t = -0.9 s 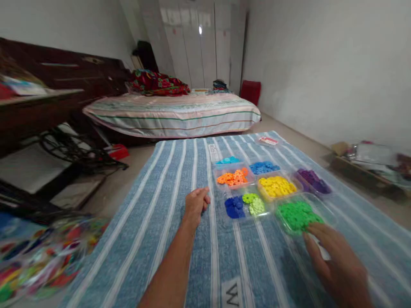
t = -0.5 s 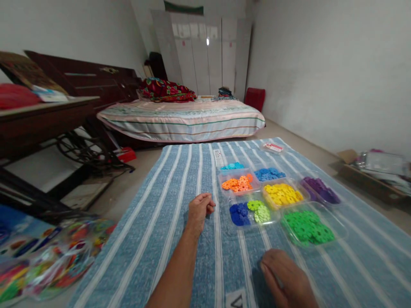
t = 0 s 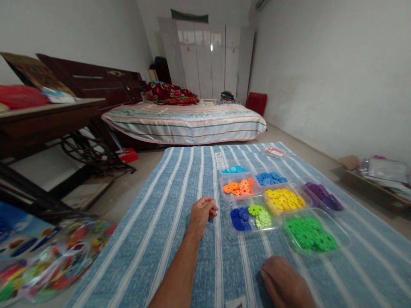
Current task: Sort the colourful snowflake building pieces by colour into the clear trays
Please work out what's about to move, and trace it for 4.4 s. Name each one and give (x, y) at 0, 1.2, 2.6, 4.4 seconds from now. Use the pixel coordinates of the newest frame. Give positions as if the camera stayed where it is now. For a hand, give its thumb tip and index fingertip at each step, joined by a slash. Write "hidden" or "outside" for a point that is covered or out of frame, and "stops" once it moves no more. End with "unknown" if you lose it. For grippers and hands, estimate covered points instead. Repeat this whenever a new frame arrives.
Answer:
clear tray (dark blue and lime pieces): (253, 219) (253, 219) (252, 220) (156, 251)
clear tray (orange pieces): (240, 187) (240, 187) (239, 187) (113, 188)
left hand: (215, 202)/(214, 201) (216, 202)/(215, 201) (229, 194)/(228, 196) (88, 214)/(90, 215)
right hand: (267, 274)/(262, 274) (265, 275)/(260, 275) (255, 232)/(255, 238) (157, 267)/(161, 263)

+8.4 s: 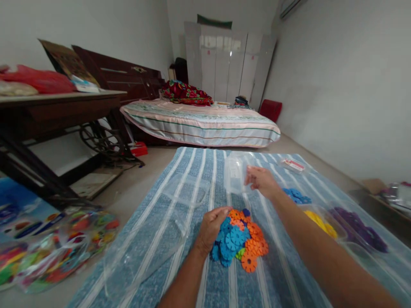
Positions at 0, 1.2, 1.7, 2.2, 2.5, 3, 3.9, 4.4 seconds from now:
clear tray (blue pieces): (296, 196) (259, 238) (236, 242) (262, 190) (283, 186) (283, 190) stops
clear tray (yellow pieces): (322, 224) (322, 224) (322, 224) (322, 224) (322, 224) (314, 227) (228, 263) (255, 237)
left hand: (228, 211)/(231, 210) (216, 202)/(229, 204) (214, 203)/(234, 214) (223, 206)/(233, 212) (237, 217)/(237, 210) (237, 217)/(237, 212) unknown
right hand: (243, 169)/(242, 175) (276, 246)/(289, 256) (259, 214)/(262, 219) (295, 182)/(293, 191) (282, 187)/(285, 185) (299, 230)/(299, 232) (257, 233)/(257, 239) (301, 220)/(302, 235)

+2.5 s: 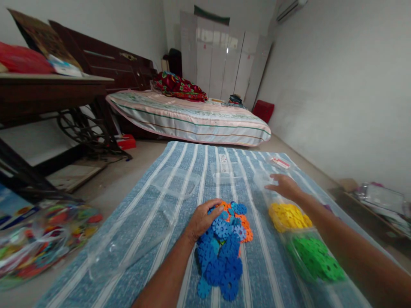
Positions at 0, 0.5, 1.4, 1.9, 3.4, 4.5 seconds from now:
clear tray (yellow pieces): (290, 216) (292, 215) (209, 240) (234, 217) (224, 197) (291, 215)
right hand: (267, 182)/(270, 181) (280, 221)/(280, 223) (241, 220)/(241, 227) (278, 207)/(279, 221) (249, 203)/(243, 209) (318, 283)/(317, 274)

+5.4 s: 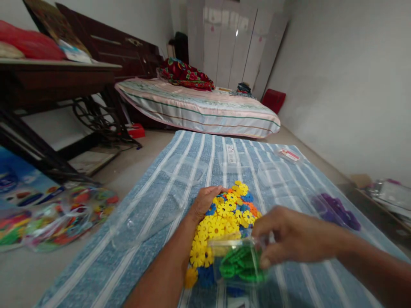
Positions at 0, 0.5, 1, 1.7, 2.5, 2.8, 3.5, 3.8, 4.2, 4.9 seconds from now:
clear tray (green pieces): (239, 260) (232, 203) (254, 200) (330, 248) (330, 252) stops
clear tray (purple pieces): (336, 211) (336, 211) (336, 211) (336, 211) (304, 221) (276, 229) (230, 213) (234, 209) (243, 218) (253, 221)
left hand: (223, 188)/(229, 191) (217, 183)/(229, 193) (219, 182)/(227, 189) (223, 184)/(226, 187) (223, 186)/(226, 189) (218, 182)/(226, 192) (205, 177)/(222, 187) (207, 178)/(223, 186) (216, 183)/(220, 186) (219, 182)/(221, 184)
right hand: (260, 271)/(261, 260) (226, 173)/(231, 185) (265, 163)/(260, 179) (319, 273)/(317, 260) unknown

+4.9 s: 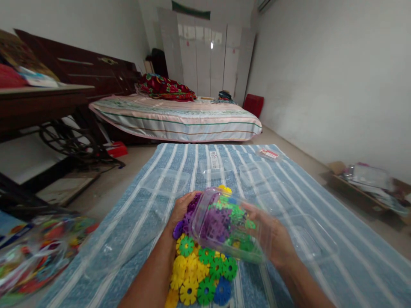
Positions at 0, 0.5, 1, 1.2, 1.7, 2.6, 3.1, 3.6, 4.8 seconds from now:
clear tray (purple pieces): (230, 225) (295, 177) (309, 199) (305, 201) stops
pile of colourful snowflake pieces: (207, 248) (207, 248) (207, 248) (207, 248) (210, 245) (213, 237) (213, 238) (211, 237) (208, 242)
left hand: (199, 193)/(203, 194) (197, 192)/(203, 193) (200, 193)/(204, 194) (202, 194)/(204, 195) (192, 233)/(189, 216) (212, 244)/(202, 207) (215, 198)/(206, 184) (206, 199)/(205, 188) (214, 186)/(209, 195)
right hand: (256, 216)/(253, 222) (323, 182)/(314, 184) (310, 210)/(310, 203) (256, 253)/(254, 222) unknown

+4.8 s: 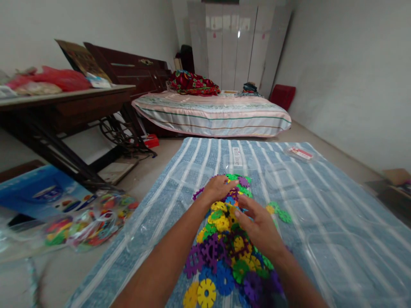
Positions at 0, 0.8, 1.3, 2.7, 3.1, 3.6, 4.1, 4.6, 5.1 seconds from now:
pile of colourful snowflake pieces: (231, 240) (231, 235) (229, 236) (232, 235) (232, 233) (235, 232) (233, 229) (231, 229) (233, 234)
left hand: (238, 183)/(231, 191) (250, 201)/(238, 200) (243, 196)/(237, 205) (225, 252)/(214, 207) (227, 218)/(217, 195) (239, 263)/(230, 222) (218, 237)/(221, 216) (217, 225)/(215, 207) (225, 205)/(226, 192)
right hand: (239, 213)/(236, 198) (251, 253)/(254, 222) (240, 217)/(245, 195) (233, 225)/(226, 209) (241, 230)/(229, 221) (235, 193)/(239, 188) (230, 194)/(227, 193) (229, 196)/(227, 192) (242, 210)/(240, 204)

